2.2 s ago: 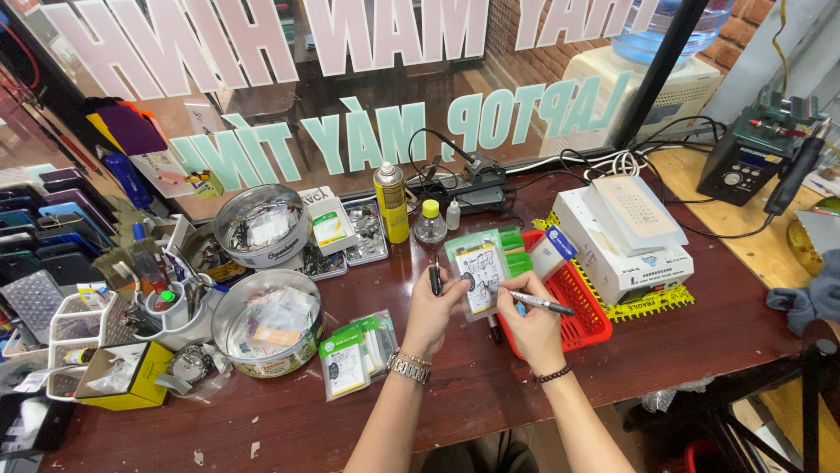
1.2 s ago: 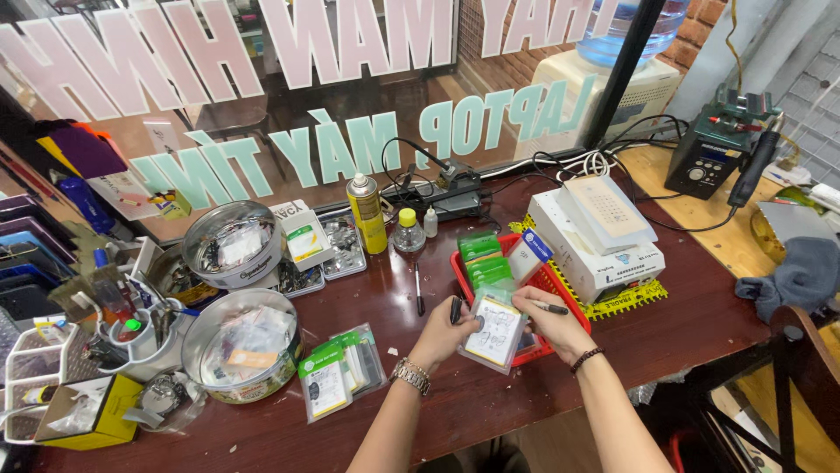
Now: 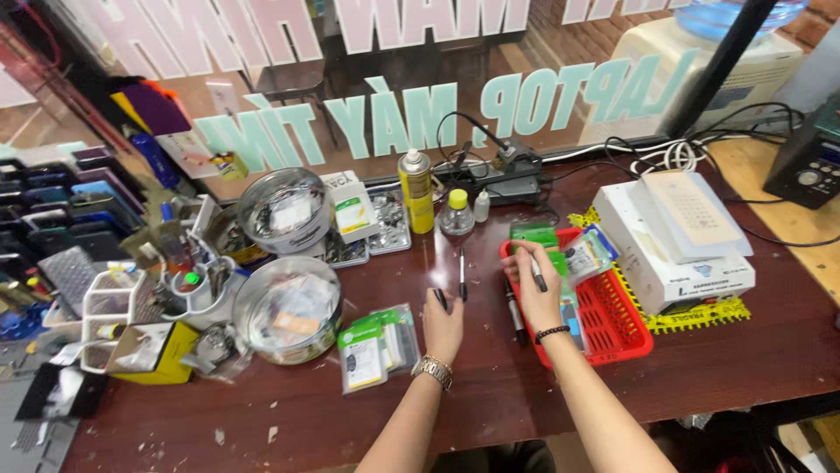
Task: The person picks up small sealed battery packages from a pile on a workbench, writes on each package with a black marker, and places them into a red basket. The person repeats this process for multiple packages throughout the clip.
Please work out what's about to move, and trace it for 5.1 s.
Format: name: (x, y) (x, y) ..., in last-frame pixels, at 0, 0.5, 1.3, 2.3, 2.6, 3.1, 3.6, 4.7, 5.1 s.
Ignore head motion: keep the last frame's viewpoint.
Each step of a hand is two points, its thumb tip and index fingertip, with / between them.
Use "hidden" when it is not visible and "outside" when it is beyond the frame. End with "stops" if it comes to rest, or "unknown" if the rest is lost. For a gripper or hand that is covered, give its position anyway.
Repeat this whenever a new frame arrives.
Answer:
black marker with grey barrel: (537, 273) (482, 289) (473, 304) (532, 300) (507, 314) (572, 277) (563, 279) (570, 276) (570, 274)
black marker cap: (440, 298) (405, 308) (349, 324) (430, 275) (451, 276) (456, 277) (467, 279) stops
green-topped blue battery package: (361, 355) (364, 339) (373, 332) (469, 290) (471, 284) (496, 310) (502, 316) stops
left hand: (460, 295)/(448, 297) (398, 334)/(352, 329) (377, 311)/(355, 316) (465, 278)/(443, 279) (489, 276)/(464, 273) (485, 283)/(480, 256) (496, 291)/(492, 267) stops
right hand: (522, 251)/(512, 245) (461, 275)/(452, 276) (454, 295)/(445, 297) (503, 295)/(503, 276) (492, 298)/(501, 279) (526, 276)/(521, 265) (515, 277)/(519, 274) (521, 270)/(522, 268) (521, 270)/(523, 272)

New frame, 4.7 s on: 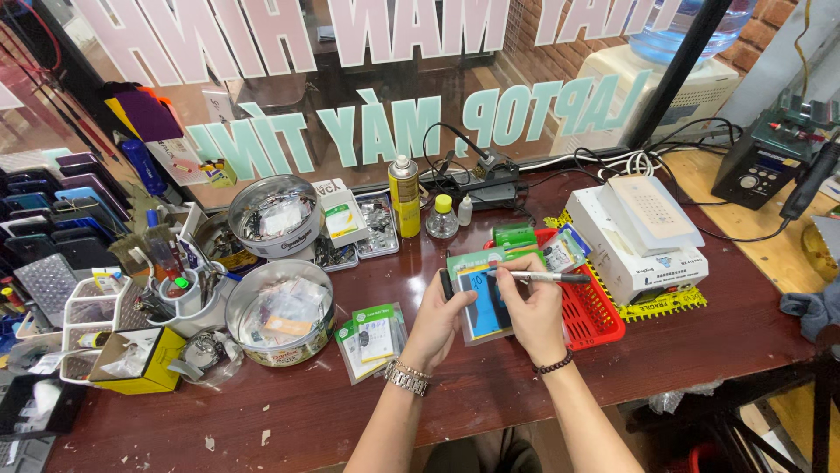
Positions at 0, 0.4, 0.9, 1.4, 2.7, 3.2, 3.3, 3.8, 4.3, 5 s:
black marker with grey barrel: (543, 276) (543, 274) (551, 275) (489, 320) (552, 311) (552, 318) (561, 311) (611, 284) (570, 274) (468, 311)
black marker cap: (446, 282) (445, 283) (445, 283) (433, 275) (433, 277) (438, 282) (444, 283) (481, 293) (424, 310) (371, 333)
green-topped blue battery package: (482, 297) (481, 297) (481, 297) (460, 273) (491, 268) (498, 273) (502, 277) (567, 264) (549, 262) (560, 254)
left hand: (472, 292)/(468, 275) (473, 293)/(469, 274) (472, 292)/(470, 274) (464, 272)/(448, 270) (464, 279)/(447, 277) (467, 287)/(451, 284) (472, 291)/(456, 288) (505, 298)/(495, 296) (443, 304)/(433, 305) (386, 329)/(358, 327)
right hand: (498, 272)/(499, 270) (498, 271)/(501, 274) (505, 271)/(509, 273) (470, 307)/(480, 287) (519, 290)/(513, 286) (520, 298)/(513, 291) (537, 293)/(531, 283) (594, 264)/(592, 268) (559, 253)/(564, 244) (449, 301)/(443, 300)

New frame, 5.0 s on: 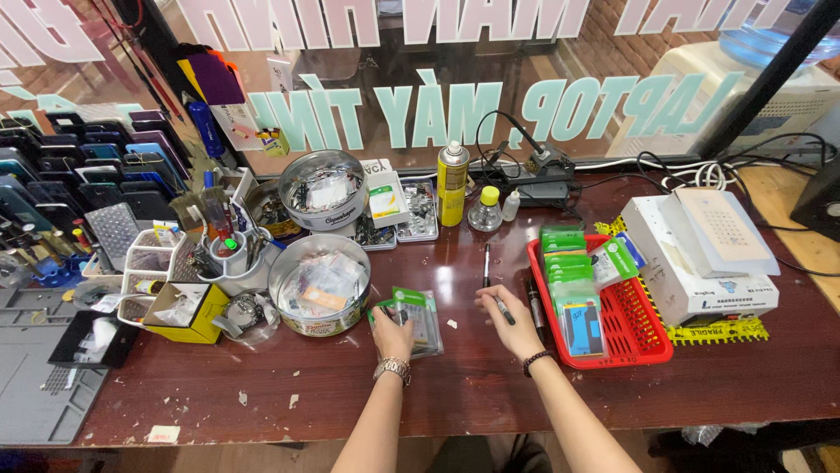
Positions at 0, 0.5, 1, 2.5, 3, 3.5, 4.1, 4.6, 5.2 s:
black marker with grey barrel: (503, 309) (546, 306) (612, 324) (574, 322) (624, 325) (590, 295) (587, 298) (593, 298) (600, 293)
black marker cap: (402, 317) (456, 282) (479, 279) (473, 277) (473, 272) (491, 271) stops
green-topped blue battery package: (412, 317) (505, 286) (546, 289) (545, 277) (532, 285) (541, 297) stops
left hand: (417, 315)/(390, 309) (488, 287)/(471, 280) (515, 287)/(495, 282) (506, 279)/(493, 273) (497, 280)/(496, 256) (514, 282)/(514, 266) stops
right hand: (485, 296)/(479, 294) (518, 294)/(520, 277) (593, 283)/(586, 269) (549, 294)/(552, 289) (585, 286)/(568, 269) (547, 286)/(550, 282) (545, 288)/(550, 285) (552, 286)/(554, 281) (555, 282)/(557, 278)

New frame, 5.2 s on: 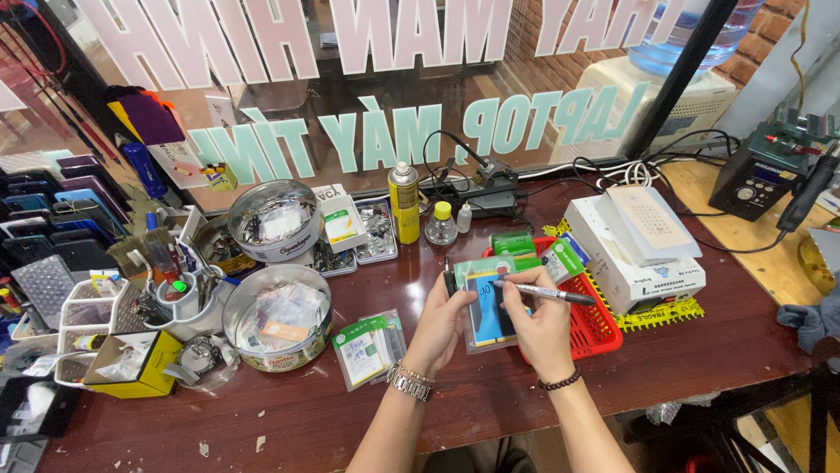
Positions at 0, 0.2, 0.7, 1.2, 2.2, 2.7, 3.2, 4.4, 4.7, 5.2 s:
black marker with grey barrel: (546, 292) (548, 290) (585, 300) (502, 334) (558, 296) (514, 277) (458, 299) (478, 306) (495, 311) (505, 314)
black marker cap: (450, 282) (450, 283) (445, 282) (460, 301) (489, 311) (449, 301) hidden (387, 298) (402, 296) (405, 289)
green-topped blue battery package: (487, 304) (486, 304) (488, 301) (497, 298) (547, 276) (557, 262) stops
green-topped white Oppo battery package: (358, 353) (358, 353) (358, 353) (358, 353) (358, 353) (358, 353) (350, 349) (419, 292) (443, 291) (463, 290)
left hand: (472, 292)/(472, 272) (471, 293)/(472, 273) (467, 290)/(468, 273) (469, 296)/(475, 292) (512, 312)/(503, 311) (469, 299)/(459, 300) (377, 349)/(337, 350) (420, 295)/(402, 296) (436, 294)/(418, 296) (436, 283)/(422, 288)
right hand: (505, 286)/(507, 283) (507, 286)/(510, 286) (555, 273)/(547, 262) (486, 325)/(505, 308) (543, 280)/(558, 273) (499, 258)/(496, 257) (438, 285)/(432, 289) (449, 304)/(451, 285) (464, 306)/(466, 294) (476, 308)/(475, 294)

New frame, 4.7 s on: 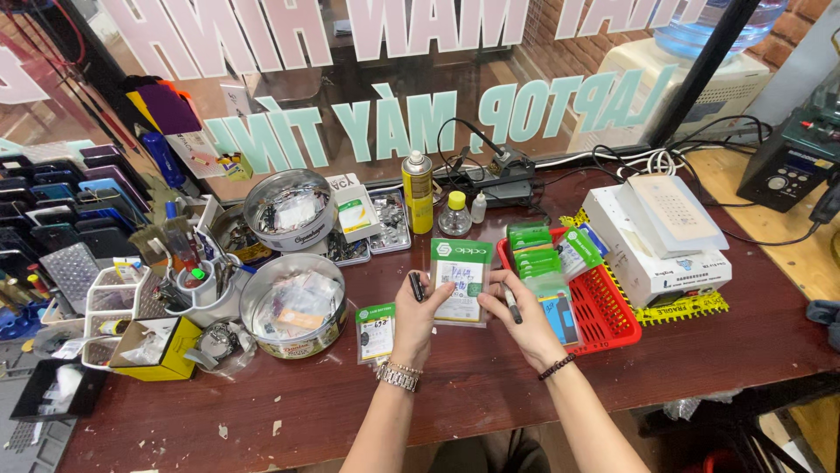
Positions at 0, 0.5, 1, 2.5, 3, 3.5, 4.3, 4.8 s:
black marker with grey barrel: (511, 304) (521, 306) (514, 308) (556, 301) (549, 286) (553, 283) (555, 280) (563, 281)
black marker cap: (416, 286) (420, 280) (419, 278) (442, 277) (458, 278) stops
green-topped white Oppo battery package: (459, 281) (479, 281) (478, 283) (495, 282) (505, 292) stops
left hand: (451, 285)/(432, 286) (451, 274)/(436, 279) (457, 272)/(434, 282) (465, 279)/(462, 260) (480, 283)/(477, 271) stops
right hand: (479, 298)/(481, 285) (491, 300)/(491, 285) (487, 286)/(488, 285) (523, 278)/(520, 260) (505, 281)/(512, 282) (508, 275)/(515, 278) (511, 273)/(518, 276) (516, 269)/(522, 273)

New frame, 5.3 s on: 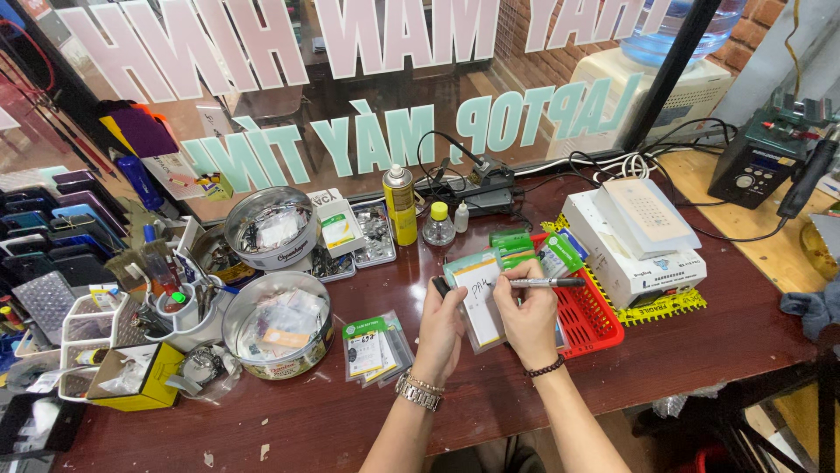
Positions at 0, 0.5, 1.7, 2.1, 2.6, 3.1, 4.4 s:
black marker with grey barrel: (543, 282) (547, 284) (536, 287) (536, 284) (542, 304) (550, 338) (544, 292)
black marker cap: (441, 285) (442, 284) (442, 284) (442, 285) (443, 287) (482, 305) (411, 320)
green-topped white Oppo battery package: (479, 301) (481, 300) (480, 300) (480, 300) (480, 288) (525, 304) (577, 293)
left hand: (462, 289)/(461, 278) (463, 289)/(462, 279) (462, 288)/(462, 275) (462, 288)/(461, 276) (460, 288)/(461, 275) (504, 303)/(502, 300) (426, 315)/(414, 317)
right hand: (499, 277)/(508, 281) (502, 273)/(509, 275) (488, 283)/(495, 287) (488, 285)/(496, 290) (523, 279)/(515, 274) (529, 321)/(539, 314) (532, 273)/(541, 260)

